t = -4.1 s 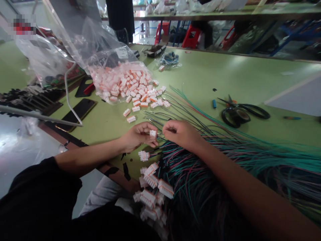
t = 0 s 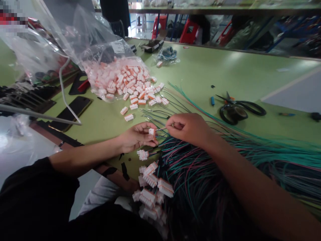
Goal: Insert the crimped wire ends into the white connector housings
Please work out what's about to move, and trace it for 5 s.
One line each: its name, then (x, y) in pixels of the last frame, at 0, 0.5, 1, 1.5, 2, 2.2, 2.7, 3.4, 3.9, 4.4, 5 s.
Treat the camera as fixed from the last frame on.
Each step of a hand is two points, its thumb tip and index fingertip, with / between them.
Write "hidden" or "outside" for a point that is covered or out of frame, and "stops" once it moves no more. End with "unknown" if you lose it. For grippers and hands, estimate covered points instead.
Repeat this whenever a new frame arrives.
white and orange connector housing: (151, 132) (152, 132) (152, 134) (154, 138) (155, 137) (155, 136) (154, 134) stops
thin crimped wire: (165, 128) (161, 129) (158, 132) hidden hidden hidden hidden hidden hidden hidden hidden
thin pink crimped wire: hidden hidden hidden (205, 112) (219, 98) (193, 102) (160, 128) (165, 131) (161, 133) (159, 133) (158, 133)
left hand: (155, 138)/(155, 128) (155, 138)/(156, 130) (156, 140)/(157, 132) (158, 144)/(158, 136) (159, 143)/(158, 136) (159, 142)/(159, 134) (157, 141)/(159, 131) (155, 139)/(157, 129) (156, 140)/(156, 131) stops
right hand: (169, 126)/(168, 129) (165, 129)/(164, 132) (158, 130)/(159, 135) (212, 110)/(208, 113) (219, 100)/(217, 98) (194, 103)/(195, 96) (160, 122)/(153, 121) (167, 129)/(169, 134) (164, 131)/(166, 137) (162, 131)/(162, 136) (159, 132)/(159, 137)

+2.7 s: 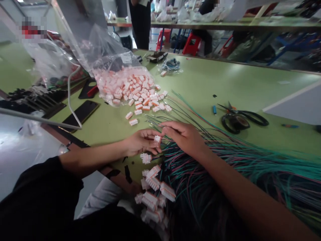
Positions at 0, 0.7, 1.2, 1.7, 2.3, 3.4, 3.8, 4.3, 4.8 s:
white and orange connector housing: (157, 139) (156, 138) (155, 139) (156, 141) (155, 140) (153, 132) (154, 129) (167, 124) (183, 119)
left hand: (160, 146)/(162, 136) (158, 144)/(160, 135) (159, 145)/(159, 136) (159, 146)/(159, 138) (159, 145)/(159, 138) (157, 137)/(157, 130) (154, 133)/(159, 126) (173, 130)/(170, 140) (180, 132)/(174, 138)
right hand: (163, 128)/(156, 127) (170, 135)/(171, 140) (167, 137)/(169, 142) (165, 137)/(165, 141) (162, 137)/(162, 143) (164, 131)/(160, 132) (162, 139)/(166, 144) (166, 132)/(169, 140) (181, 118)/(178, 118)

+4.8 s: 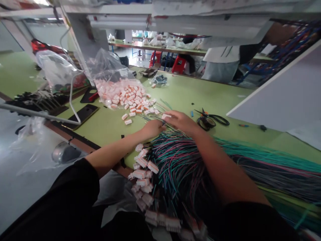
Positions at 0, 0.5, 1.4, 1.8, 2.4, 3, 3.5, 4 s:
white and orange connector housing: (167, 117) (170, 114) (170, 115) (170, 116) (168, 115) (169, 115) (172, 116) (177, 116)
roll of black tape: (210, 123) (210, 123) (206, 123) (205, 124) (166, 126) (168, 126) (167, 115) (161, 119)
left hand: (165, 128)/(161, 131) (165, 125)/(163, 125) (166, 128)/(162, 125) (165, 128)/(163, 125) (164, 129)/(162, 125) (167, 125)/(163, 127) (168, 124)/(165, 126) (170, 128)/(169, 123)
right hand: (165, 116)/(163, 117) (167, 112)/(170, 117) (209, 121)/(206, 123) (202, 121)/(201, 119) (167, 129)/(168, 131) (168, 129)/(169, 130) (169, 122)/(164, 125) (169, 119)/(166, 121)

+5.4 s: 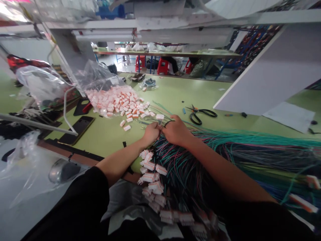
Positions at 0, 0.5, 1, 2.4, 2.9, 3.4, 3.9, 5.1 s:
white and orange connector housing: (160, 116) (166, 119) (168, 146) (145, 134) stops
white and orange connector housing: (127, 128) (127, 128) (127, 128) hidden (138, 127) (142, 125) (143, 124) (145, 128)
roll of black tape: (170, 125) (196, 112) hidden (207, 119) stops
left hand: (160, 125)/(160, 131) (164, 129)/(163, 128) (155, 145)/(158, 145) (136, 130)/(141, 128) (138, 125)/(142, 125) (141, 125)/(146, 123) (143, 124)/(146, 123) (148, 129)/(146, 128)
right hand: (164, 130)/(163, 130) (192, 105)/(187, 102) (207, 118)/(211, 114) (153, 132)/(153, 134) (150, 129)/(148, 129) (149, 128)/(150, 131) (152, 130)/(153, 132) (149, 133)/(149, 137)

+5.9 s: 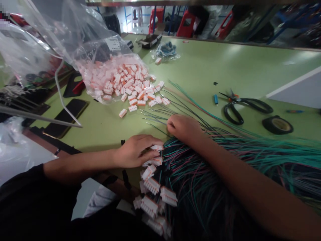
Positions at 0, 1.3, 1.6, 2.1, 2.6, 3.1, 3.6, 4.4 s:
white and orange connector housing: (157, 147) (152, 129) (151, 129) (152, 130) (152, 132) (158, 144) (153, 134) (153, 130)
thin crimped wire: (167, 124) (163, 131) (162, 131) (160, 132) (158, 134) hidden hidden hidden
thin crimped wire: hidden hidden hidden hidden hidden (169, 120) (158, 131) (163, 131)
left hand: (159, 153)/(164, 148) (155, 130)/(154, 124) (155, 129)/(154, 124) (156, 131)/(155, 127) (158, 134)/(155, 130) (163, 148)/(162, 142) (158, 135)/(159, 129) (157, 132)/(156, 126)
right hand: (171, 124)/(170, 127) (167, 130)/(166, 133) (167, 129)/(166, 134) (164, 132)/(163, 136) (159, 134)/(161, 139) (173, 120)/(172, 122) (159, 131)/(154, 132) (166, 131)/(166, 135)

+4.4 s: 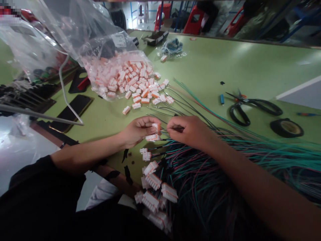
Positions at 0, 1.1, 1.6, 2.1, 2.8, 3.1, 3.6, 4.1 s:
white and orange connector housing: (156, 128) (156, 134) (161, 141) (156, 130) (155, 128) (155, 128) (156, 129) (157, 131)
thin crimped wire: (167, 129) (162, 135) hidden hidden hidden hidden hidden hidden
thin crimped wire: hidden hidden (181, 115) (174, 113) (166, 128) (167, 128) (164, 130) (162, 132)
left hand: (160, 130)/(159, 124) (161, 138)/(158, 133) (163, 145)/(164, 142) (160, 131)/(159, 127) (158, 130)/(158, 125) (159, 130)/(159, 126) (159, 129)/(159, 127) (162, 131)/(160, 130)
right hand: (170, 129)/(170, 133) (162, 136)/(163, 143) (184, 115)/(182, 118) (177, 113)/(172, 110) (171, 128)/(169, 130) (172, 128)/(170, 130) (169, 129)/(167, 133) (165, 131)/(164, 136)

